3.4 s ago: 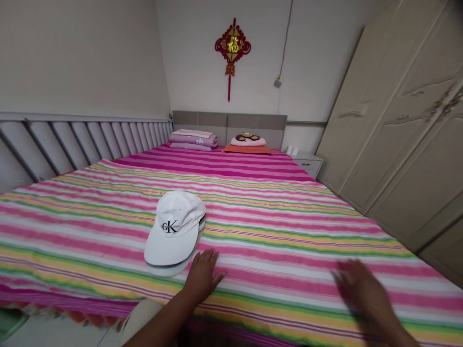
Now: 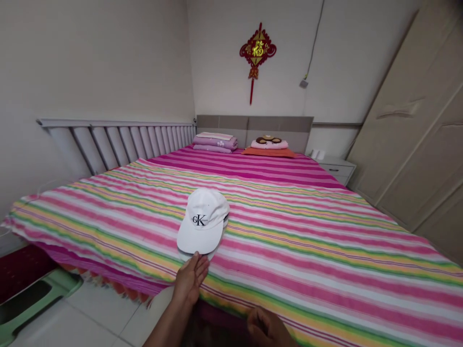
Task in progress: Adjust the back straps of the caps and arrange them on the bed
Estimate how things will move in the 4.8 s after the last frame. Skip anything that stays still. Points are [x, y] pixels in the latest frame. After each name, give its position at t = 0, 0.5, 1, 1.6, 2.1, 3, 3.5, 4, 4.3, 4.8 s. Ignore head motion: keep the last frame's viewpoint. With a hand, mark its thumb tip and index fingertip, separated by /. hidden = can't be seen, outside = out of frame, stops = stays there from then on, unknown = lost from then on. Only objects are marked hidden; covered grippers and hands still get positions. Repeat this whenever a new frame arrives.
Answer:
white CK cap: [203, 220] [201, 216] [221, 211] [279, 290] [278, 304] [263, 322] [261, 327] [262, 331] [261, 333] [263, 339]
left hand: [200, 253]/[201, 256] [197, 243]/[195, 243] [220, 259]/[216, 248] [233, 282]/[243, 279] [239, 255]/[242, 257] [257, 269]/[253, 266] [261, 264]/[261, 263] [267, 272]/[266, 274] [266, 273]/[266, 275] [271, 277]/[270, 279]

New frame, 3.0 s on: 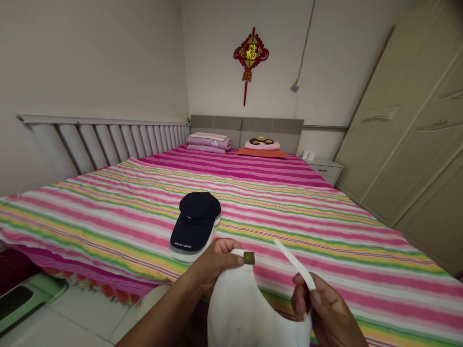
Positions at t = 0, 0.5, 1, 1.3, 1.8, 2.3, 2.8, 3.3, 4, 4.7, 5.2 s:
white CK cap: [250, 310] [248, 314] [249, 317] [248, 319] [250, 324] [250, 330] stops
left hand: [244, 260]/[241, 258] [248, 255]/[248, 255] [252, 261]/[252, 264] [251, 262]/[252, 265] [256, 265]/[256, 268] [257, 270]/[258, 271] [262, 273]/[260, 276] [265, 274]/[259, 278] [261, 289]/[262, 273] [261, 280]/[258, 270] [255, 276]/[254, 267]
right hand: [312, 285]/[293, 282] [304, 269]/[300, 278] [280, 271]/[284, 282] [278, 276]/[275, 284] [278, 281]/[274, 291] [276, 281]/[272, 290] [275, 282]/[276, 297] [274, 282]/[276, 297] [273, 276]/[276, 289] [273, 276]/[278, 289] [271, 276]/[272, 290]

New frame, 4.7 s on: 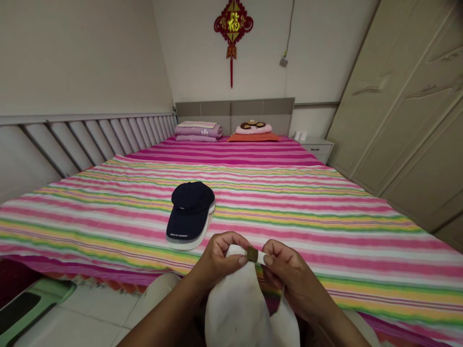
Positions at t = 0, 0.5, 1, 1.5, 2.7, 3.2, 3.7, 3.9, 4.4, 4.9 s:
white CK cap: [245, 307] [243, 304] [240, 302] [241, 306] [248, 310] [247, 315] [248, 315] [248, 315] [249, 292] [255, 287]
left hand: [250, 259]/[248, 250] [244, 256]/[244, 248] [241, 252]/[241, 245] [246, 257]/[245, 251] [245, 250]/[241, 253] [251, 260]/[247, 263] [252, 262]/[248, 266] [251, 260]/[247, 264] [239, 237]/[234, 241] [241, 230]/[239, 235]
right hand: [262, 253]/[268, 265] [260, 254]/[263, 266] [256, 252]/[258, 267] [254, 251]/[259, 267] [254, 254]/[258, 265] [254, 256]/[260, 270] [256, 260]/[256, 270] [255, 257]/[259, 269] [267, 249]/[268, 261] [290, 252]/[279, 258]

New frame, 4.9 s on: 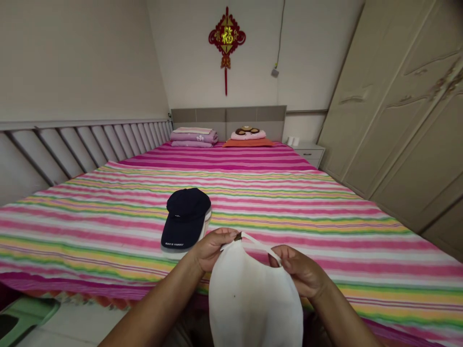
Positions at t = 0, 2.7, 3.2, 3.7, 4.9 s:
white CK cap: [253, 297] [258, 266] [257, 270] [277, 256] [349, 221]
left hand: [238, 237]/[235, 243] [221, 231]/[228, 227] unknown
right hand: [286, 259]/[275, 266] [289, 287]/[278, 271] [290, 286]/[279, 277] [313, 298]/[300, 275] [375, 248]/[374, 242]

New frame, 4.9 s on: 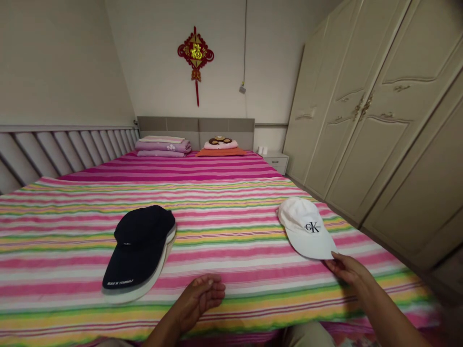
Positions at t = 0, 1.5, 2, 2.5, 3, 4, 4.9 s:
white CK cap: [305, 227] [301, 239] stops
navy cap: [139, 244] [139, 244] [136, 244] [161, 226] [215, 279] [216, 346] outside
left hand: [214, 279]/[218, 279] [146, 287]/[145, 287] [119, 274]/[115, 278] [151, 283]/[147, 268] [178, 345]/[192, 308] [184, 304]/[196, 291] [200, 299]/[204, 291]
right hand: [328, 249]/[327, 242] [238, 316]/[236, 305] [238, 316]/[235, 308] [227, 305]/[226, 304] [240, 269]/[231, 253] [276, 320]/[257, 313] [255, 298]/[241, 288]

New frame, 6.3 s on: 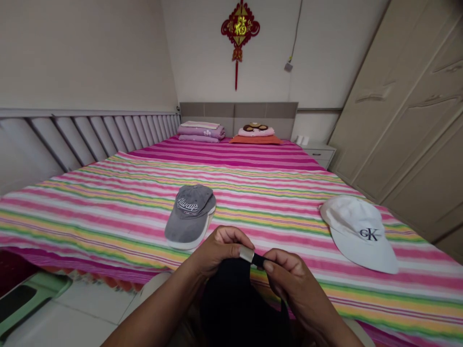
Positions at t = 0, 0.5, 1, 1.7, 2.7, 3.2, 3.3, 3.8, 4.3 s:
left hand: [249, 251]/[250, 247] [249, 266]/[254, 248] [250, 270]/[255, 250] [251, 270]/[256, 251] [250, 264]/[253, 246] [251, 263]/[252, 246] [251, 264]/[253, 248] [254, 264]/[255, 248] [251, 261]/[253, 245]
right hand: [261, 259]/[265, 273] [263, 259]/[267, 274] [257, 260]/[258, 269] [256, 261]/[260, 272] [259, 257]/[257, 263] [256, 254]/[255, 262] [254, 253]/[257, 265] stops

